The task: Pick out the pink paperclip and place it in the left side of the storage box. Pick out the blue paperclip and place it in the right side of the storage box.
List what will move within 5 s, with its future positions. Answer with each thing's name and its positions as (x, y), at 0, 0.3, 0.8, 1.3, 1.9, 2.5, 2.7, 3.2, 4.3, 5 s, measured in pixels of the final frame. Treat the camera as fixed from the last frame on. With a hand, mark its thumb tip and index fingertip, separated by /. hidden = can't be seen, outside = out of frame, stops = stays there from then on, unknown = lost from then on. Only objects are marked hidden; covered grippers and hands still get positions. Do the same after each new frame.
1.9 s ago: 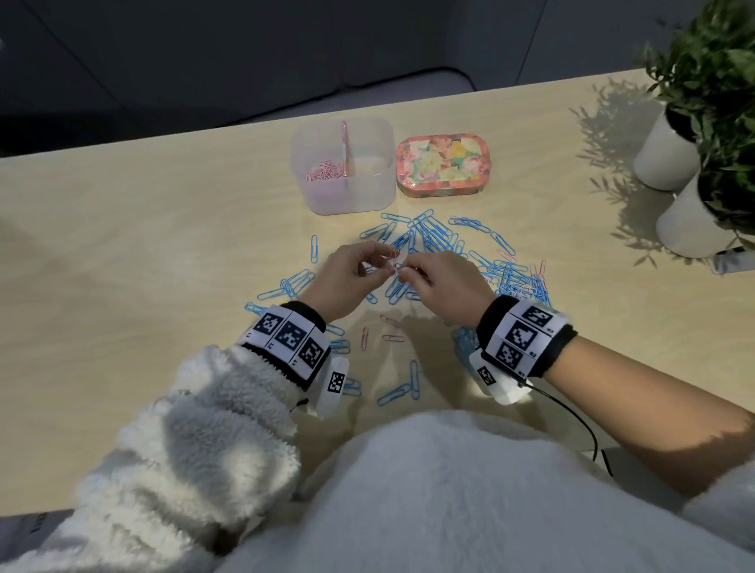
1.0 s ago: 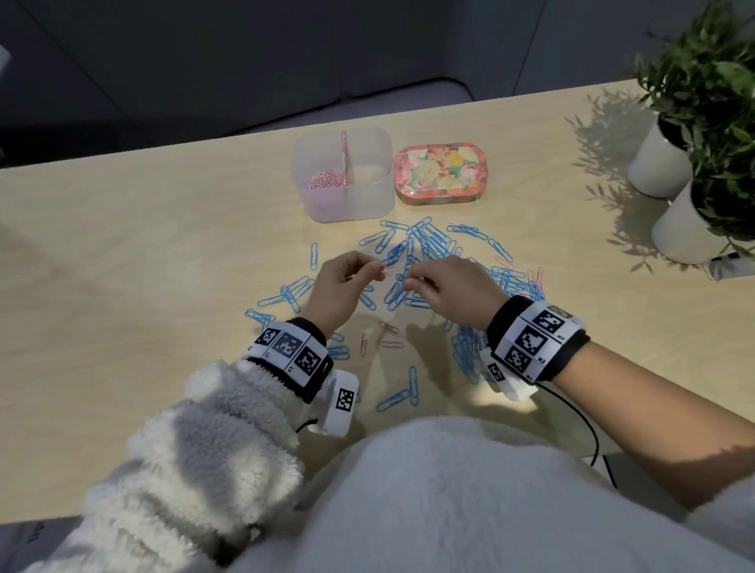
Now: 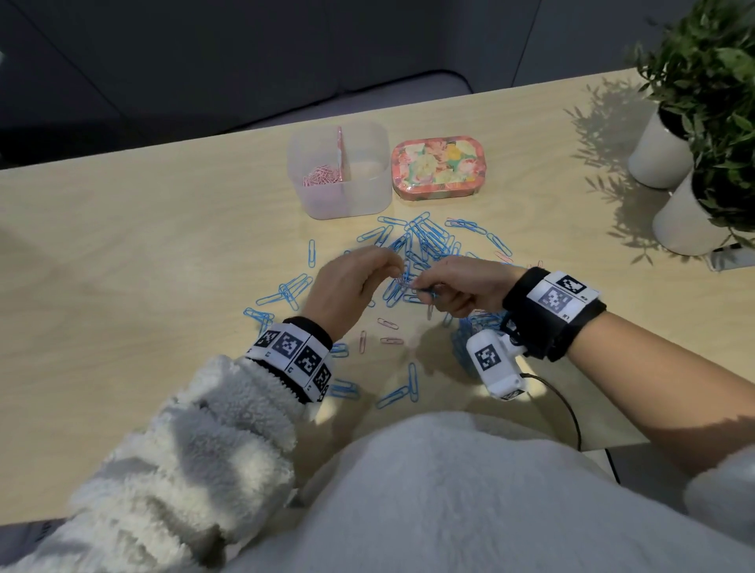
pink paperclip: (402, 269) (370, 267) hidden hidden hidden hidden hidden hidden hidden hidden
left hand: (391, 263)/(397, 269) (358, 257)/(365, 264) (342, 294)/(340, 306) (361, 333)/(357, 331) (342, 284)/(340, 286) (323, 158)/(321, 149) (317, 156)/(325, 147) (451, 352)/(460, 344) (463, 318)/(461, 317) (482, 312)/(472, 303)
right hand: (411, 284)/(430, 295) (426, 260)/(445, 276) (382, 332)/(387, 319) (392, 282)/(399, 288) (309, 135)/(304, 143) (515, 208)/(501, 209) (557, 273)/(546, 276) (533, 317)/(530, 297) (539, 297)/(528, 290) (523, 318)/(536, 319)

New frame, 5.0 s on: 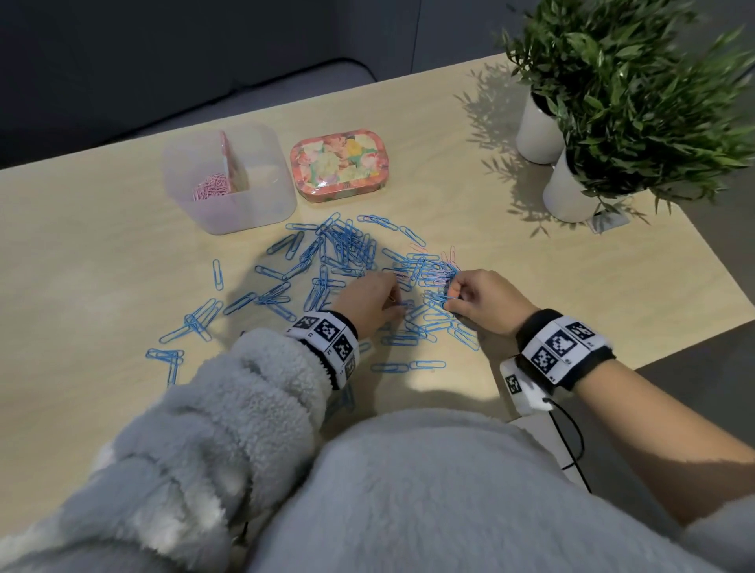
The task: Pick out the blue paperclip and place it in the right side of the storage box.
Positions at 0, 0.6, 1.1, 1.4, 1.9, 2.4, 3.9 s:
left hand: (405, 307)/(394, 299) (366, 281)/(366, 290) (398, 305)/(396, 303) (401, 320)/(392, 310) (402, 324)/(402, 312) (400, 316)/(389, 312) (396, 278)/(397, 274)
right hand: (444, 306)/(455, 305) (448, 278)/(447, 276) (467, 291)/(455, 283) (462, 270)/(457, 280) (431, 281)/(431, 286) (468, 281)/(472, 289) (452, 278)/(451, 283)

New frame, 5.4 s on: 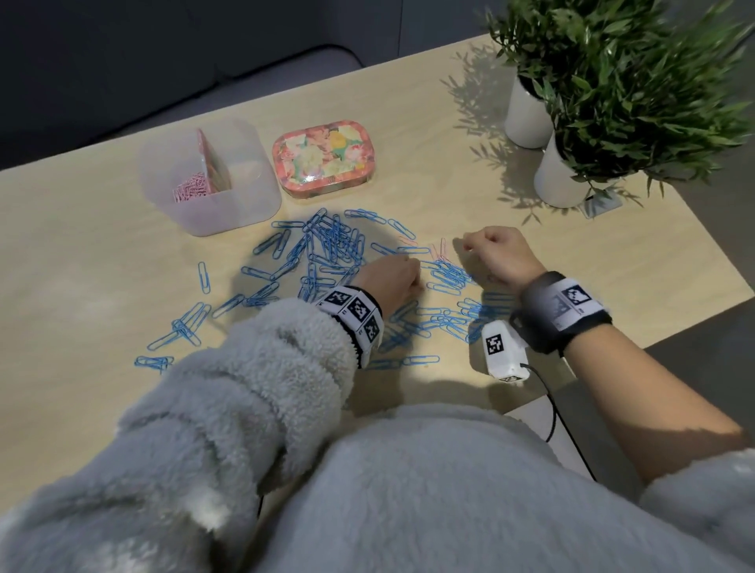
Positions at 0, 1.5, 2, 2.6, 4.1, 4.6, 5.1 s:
small bunch of pink paperclips: (440, 248) (424, 231) (427, 221) (401, 207) hidden hidden hidden
left hand: (418, 281)/(411, 278) (375, 224)/(366, 229) (342, 230)/(336, 236) (163, 158)/(170, 167) (158, 249)/(141, 234) (200, 416)/(169, 405) (320, 420)/(266, 362)
right hand: (463, 242)/(464, 254) (405, 245)/(413, 247) (422, 213)/(411, 208) (383, 227)/(390, 226) (163, 105)/(160, 128) (482, 298)/(502, 275) (436, 338)/(453, 292)

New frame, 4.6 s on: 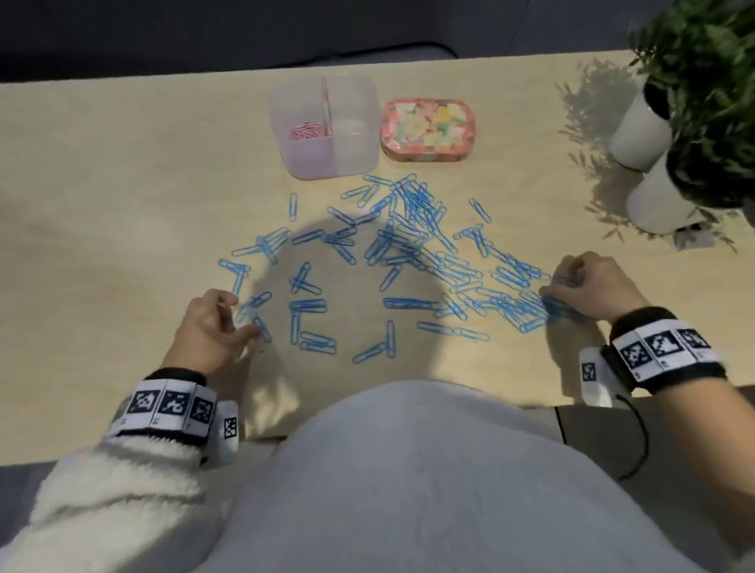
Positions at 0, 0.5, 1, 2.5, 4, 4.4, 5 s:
bunch of blue paperclips: hidden (497, 296) (432, 281) (353, 123) (353, 123) (353, 123) hidden
bunch of blue paperclips: hidden hidden hidden hidden (379, 221) (397, 130) (358, 113)
small bunch of blue paperclips: hidden hidden hidden hidden (368, 227) (357, 217) (346, 97)
left hand: (258, 325)/(236, 307) (369, 355)/(329, 294) (412, 313)/(409, 277) (330, 120)/(326, 123) (363, 229)/(366, 221) (349, 225)/(350, 220) (349, 114)/(344, 107)
right hand: (543, 296)/(569, 280) (492, 316)/(518, 281) (448, 294)/(438, 275) (375, 73)/(364, 74) (389, 225)/(389, 224) (405, 143)/(411, 150) (387, 89)/(375, 96)

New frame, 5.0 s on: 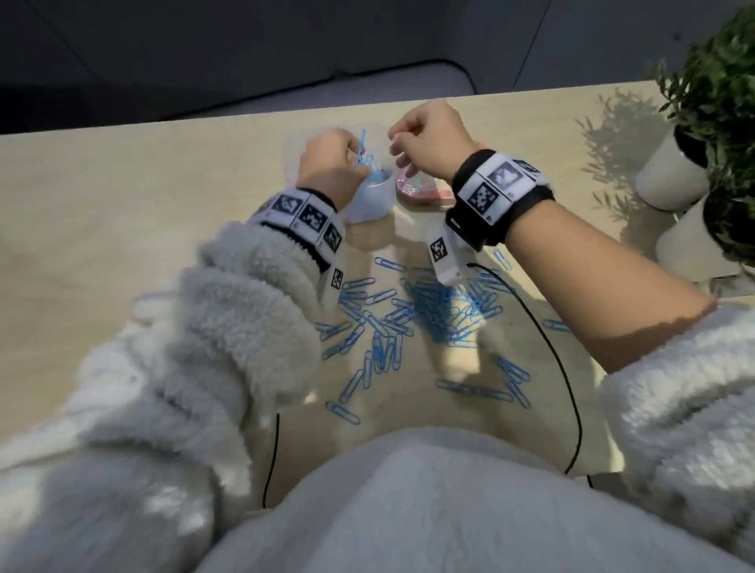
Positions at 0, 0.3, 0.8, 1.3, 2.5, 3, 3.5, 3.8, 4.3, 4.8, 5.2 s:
bunch of blue paperclips: hidden hidden (448, 287) (435, 290) (369, 176) stops
small bunch of blue paperclips: hidden hidden (424, 287) (408, 294) (368, 233) hidden hidden hidden hidden hidden hidden
bunch of blue paperclips: hidden hidden hidden hidden (447, 300) (447, 300) (447, 300) (458, 316) (451, 312) (437, 306) (441, 298)
left hand: (364, 168)/(358, 160) (384, 150)/(363, 152) (432, 306)/(405, 269) (410, 320)/(407, 273) (357, 239)/(357, 234) (371, 166)/(357, 153) (425, 308)/(420, 257) (440, 367)/(438, 285) (440, 345)/(438, 278) (414, 313)/(427, 286) (409, 303)/(409, 296)
right hand: (403, 143)/(391, 151) (480, 215)/(476, 222) (464, 264)/(470, 274) (426, 307)/(446, 291) (370, 145)/(372, 149) (450, 196)/(434, 193) (564, 347)/(565, 332) (487, 364)/(496, 325) (470, 329)/(467, 312) (444, 327)/(441, 294) (465, 297)/(457, 292)

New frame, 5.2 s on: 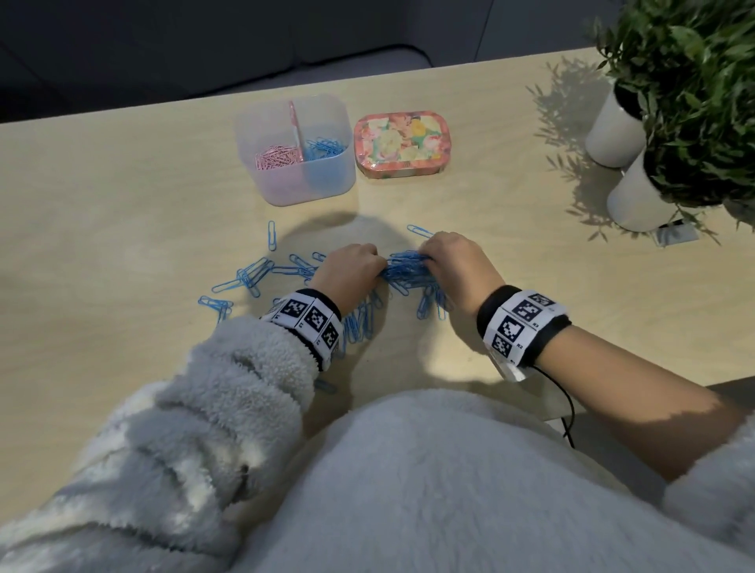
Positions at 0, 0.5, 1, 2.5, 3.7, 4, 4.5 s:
bunch of blue paperclips: (408, 265) (351, 106) (323, 147) (323, 147) (323, 147) hidden hidden
small bunch of blue paperclips: (390, 272) (366, 263) (323, 186) hidden hidden hidden hidden
bunch of blue paperclips: hidden (409, 273) (409, 273) (418, 282) (353, 114) (321, 145) hidden
small bunch of blue paperclips: hidden hidden hidden (396, 275) (365, 258) (322, 205) hidden
left hand: (378, 272)/(378, 267) (352, 264)/(358, 259) (318, 196)/(318, 195) (394, 286)/(405, 259) (362, 265)/(360, 264) (328, 208)/(320, 207) (342, 135)/(327, 134)
right hand: (432, 263)/(424, 259) (364, 126)/(369, 125) (338, 109)/(333, 114) (422, 300)/(417, 260) (359, 127)/(373, 121) (324, 139)/(333, 129) (446, 261)/(444, 260)

